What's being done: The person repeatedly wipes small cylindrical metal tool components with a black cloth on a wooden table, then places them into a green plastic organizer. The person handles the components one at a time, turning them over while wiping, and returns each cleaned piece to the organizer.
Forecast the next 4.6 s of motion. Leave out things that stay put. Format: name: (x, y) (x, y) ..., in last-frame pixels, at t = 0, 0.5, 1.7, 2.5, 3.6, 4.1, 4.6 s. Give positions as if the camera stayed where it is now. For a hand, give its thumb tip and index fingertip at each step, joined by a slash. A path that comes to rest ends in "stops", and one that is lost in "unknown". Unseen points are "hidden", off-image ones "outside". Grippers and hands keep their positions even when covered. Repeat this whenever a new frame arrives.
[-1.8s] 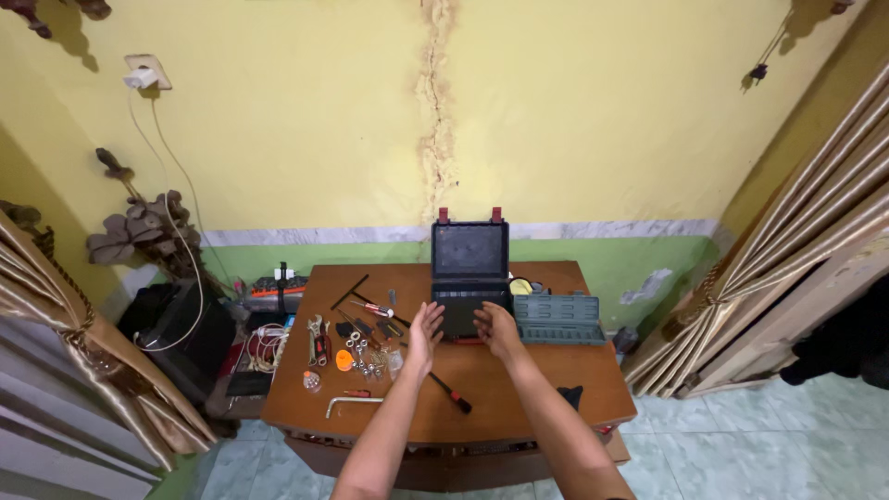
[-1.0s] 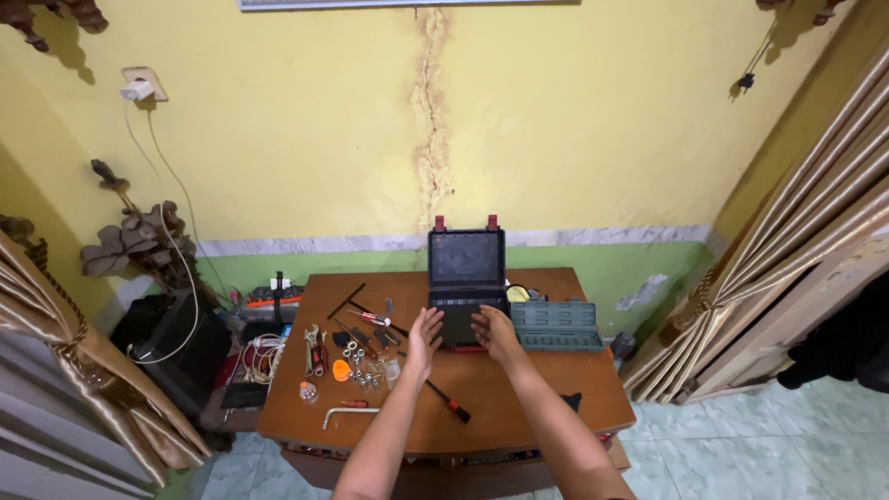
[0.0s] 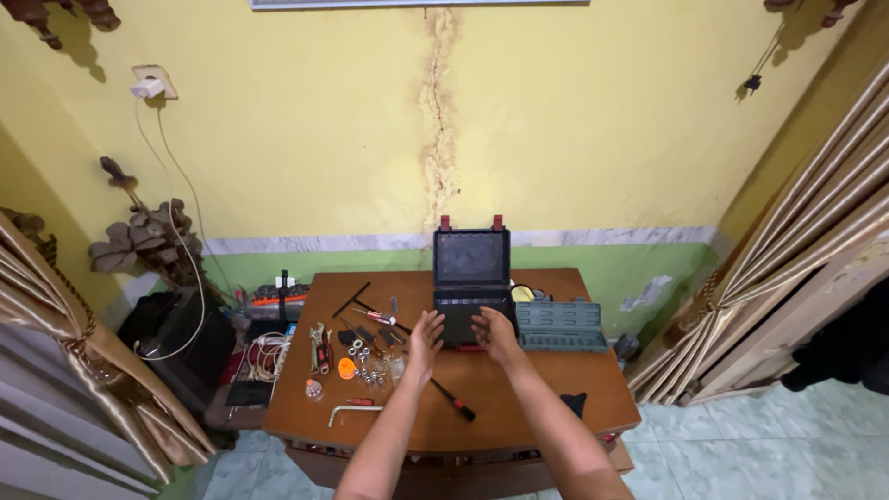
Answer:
black cloth: (575, 403) (575, 403) (575, 403) (591, 399) (484, 435) (403, 461) (346, 482)
left hand: (423, 310)/(438, 306) (428, 326)/(439, 324) (489, 452)/(493, 450) (526, 444)/(526, 441) (465, 449)/(464, 447) (413, 471)/(421, 482) (363, 496)/(374, 499)
right hand: (483, 306)/(478, 301) (476, 316)/(471, 310) (536, 442)/(530, 433) (559, 431)/(566, 423) (481, 459)/(473, 463) (418, 474)/(415, 477) outside/(378, 499)

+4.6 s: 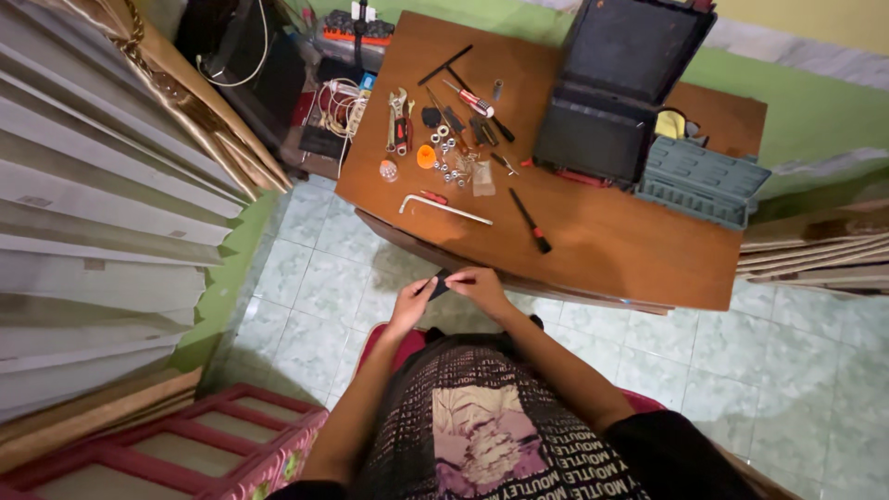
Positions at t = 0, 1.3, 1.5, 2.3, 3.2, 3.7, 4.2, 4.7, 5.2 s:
black cloth: (440, 283) (444, 223) (445, 219) (439, 190) (433, 180) (432, 179) (439, 200) (464, 218) (445, 246)
large chrome socket: (443, 131) (443, 131) (443, 131) (443, 131) (443, 131) (459, 121) (479, 166) (489, 213) (461, 240)
left hand: (437, 277)/(444, 281) (457, 229)/(453, 215) (453, 216)/(451, 223) (438, 176)/(446, 185) (433, 173)/(439, 185) (430, 175)/(436, 185) (433, 193)/(442, 204) (453, 207)/(467, 225) (436, 246)/(450, 260)
right hand: (450, 286)/(448, 282) (452, 228)/(450, 224) (453, 208)/(449, 203) (454, 137)/(456, 120) (456, 137)/(452, 125) (452, 128)/(457, 118) (489, 170)/(483, 161) (496, 204)/(487, 205) (451, 258)/(459, 230)

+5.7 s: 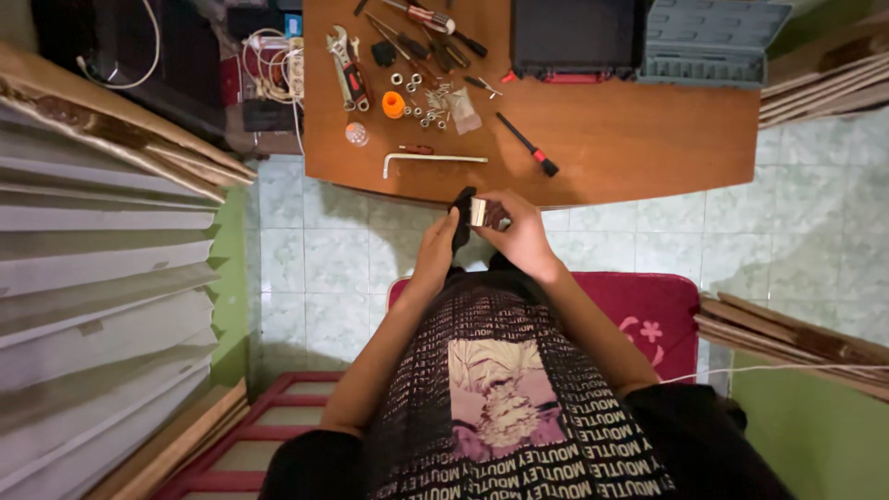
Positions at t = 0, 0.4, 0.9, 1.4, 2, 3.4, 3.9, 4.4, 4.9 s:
black cloth: (461, 215) (507, 185) (571, 157) (592, 142) (594, 134) (580, 155) (602, 146) (612, 148) (613, 147)
large chrome socket: (478, 212) (531, 188) (592, 162) (604, 151) (611, 147) (609, 159) (612, 161) (615, 172) (626, 168)
left hand: (453, 212)/(470, 223) (505, 201)/(513, 211) (570, 187)/(568, 169) (588, 176)/(588, 150) (586, 164)/(586, 140) (576, 168)/(576, 171) (594, 168)/(596, 145) (608, 183)/(614, 165) (607, 181)/(616, 166)
right hand: (478, 229)/(479, 201) (525, 202)/(532, 175) (583, 177)/(587, 151) (592, 166)/(600, 139) (598, 158)/(610, 133) (595, 170)/(606, 146) (594, 170)/(609, 148) (605, 189)/(601, 164) (615, 183)/(625, 131)

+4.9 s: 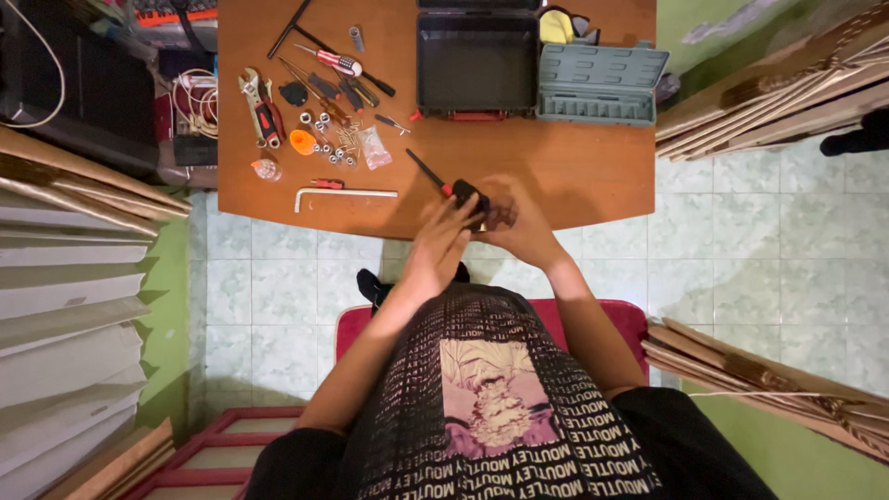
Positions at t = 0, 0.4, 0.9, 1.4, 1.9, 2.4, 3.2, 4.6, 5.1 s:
black cloth: (471, 200) (467, 205) (471, 195) (466, 196) (473, 190) (469, 200) (459, 205) (478, 212) (470, 221)
large chrome socket: (482, 221) (478, 217) (472, 207) (454, 210) (445, 203) (446, 198) (445, 206) (458, 212) (455, 216)
left hand: (464, 234)/(475, 218) (453, 221)/(444, 195) (466, 237)/(462, 213) (458, 226)/(452, 210) (440, 213)/(445, 209) (436, 209)/(448, 200) (445, 217)/(446, 211) (469, 230)/(450, 211) (462, 229)/(449, 210)
right hand: (476, 234)/(484, 185) (474, 223)/(482, 201) (472, 209)/(487, 200) (471, 208)/(476, 204) (486, 201)/(494, 202) (473, 210)/(473, 208) (456, 223)/(456, 195) (474, 215)/(473, 213) (467, 226)/(459, 209)

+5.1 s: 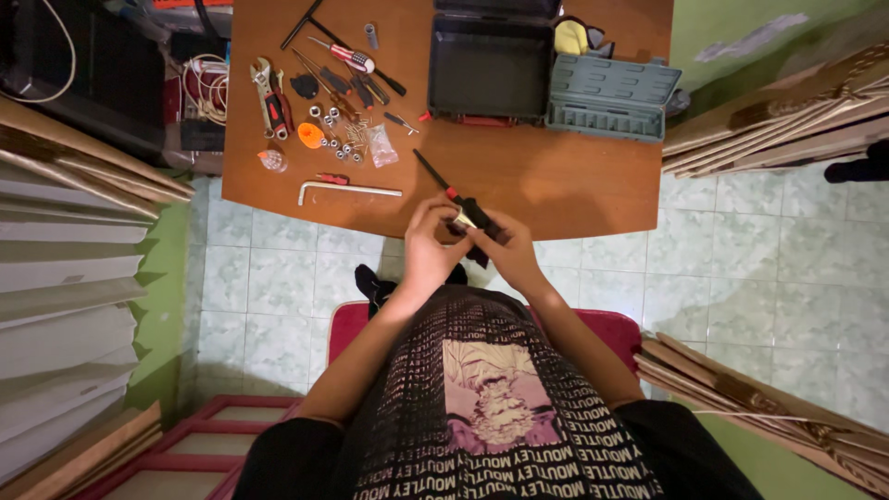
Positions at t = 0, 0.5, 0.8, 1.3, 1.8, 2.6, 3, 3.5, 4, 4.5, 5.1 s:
black cloth: (478, 226) (484, 233) (466, 205) (468, 217) (459, 213) (477, 235) (469, 222) (484, 226) (473, 226) (479, 222) (525, 201)
large chrome socket: (464, 221) (471, 222) (462, 219) (461, 217) (450, 208) (464, 221) (457, 214) hidden hidden hidden (475, 213)
left hand: (470, 234)/(458, 215) (461, 236)/(462, 223) (459, 235)/(458, 221) (459, 230)/(458, 216) (452, 223)/(451, 213) (463, 232)/(465, 218) (455, 226)/(457, 212) (466, 240)/(469, 223) (451, 233)/(456, 215) (467, 240)/(466, 229) (462, 234)/(464, 218)
right hand: (475, 232)/(468, 214) (485, 223)/(472, 213) (481, 228)/(472, 211) (477, 221)/(468, 198) (470, 234)/(463, 210) (483, 214)/(471, 203) (470, 237)/(473, 206) (494, 209)/(480, 207) (472, 231)/(466, 207) (485, 206)/(472, 207) (527, 203)/(525, 186)

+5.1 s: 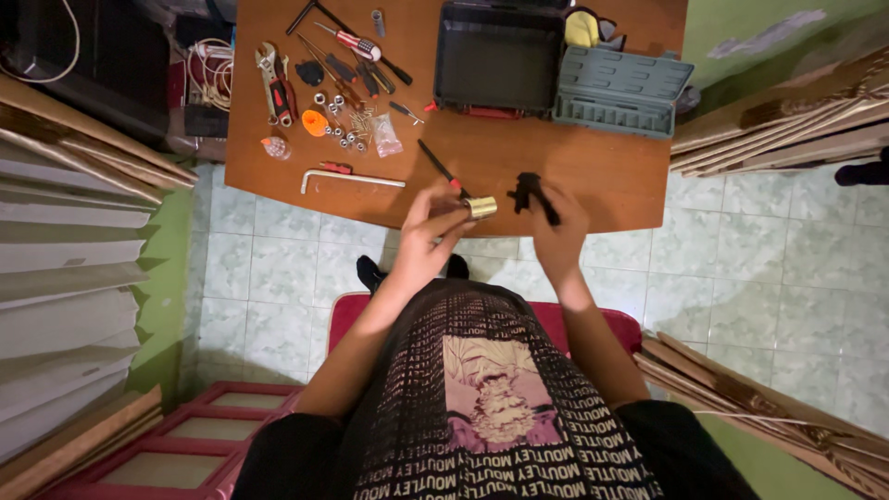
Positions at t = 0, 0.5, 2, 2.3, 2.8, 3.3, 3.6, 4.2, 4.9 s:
black cloth: (532, 196) (488, 200) (485, 221) (447, 186) (413, 186) (408, 189) (398, 176) (407, 199) (405, 213)
large chrome socket: (481, 207) (470, 204) (474, 219) (449, 207) (406, 186) (401, 201) (399, 200) (396, 199) (398, 213)
left hand: (467, 228)/(470, 212) (458, 232)/(470, 215) (469, 238)/(468, 220) (441, 227)/(443, 211) (404, 193)/(404, 184) (396, 220)/(398, 205) (392, 209)/(390, 195) (393, 207)/(395, 198) (393, 228)/(396, 215)
right hand: (534, 198)/(533, 181) (493, 230)/(488, 200) (486, 213)/(475, 202) (453, 228)/(442, 203) (425, 197)/(418, 174) (417, 196)/(411, 174) (404, 213)/(396, 182) (407, 220)/(410, 188) (413, 224)/(411, 202)

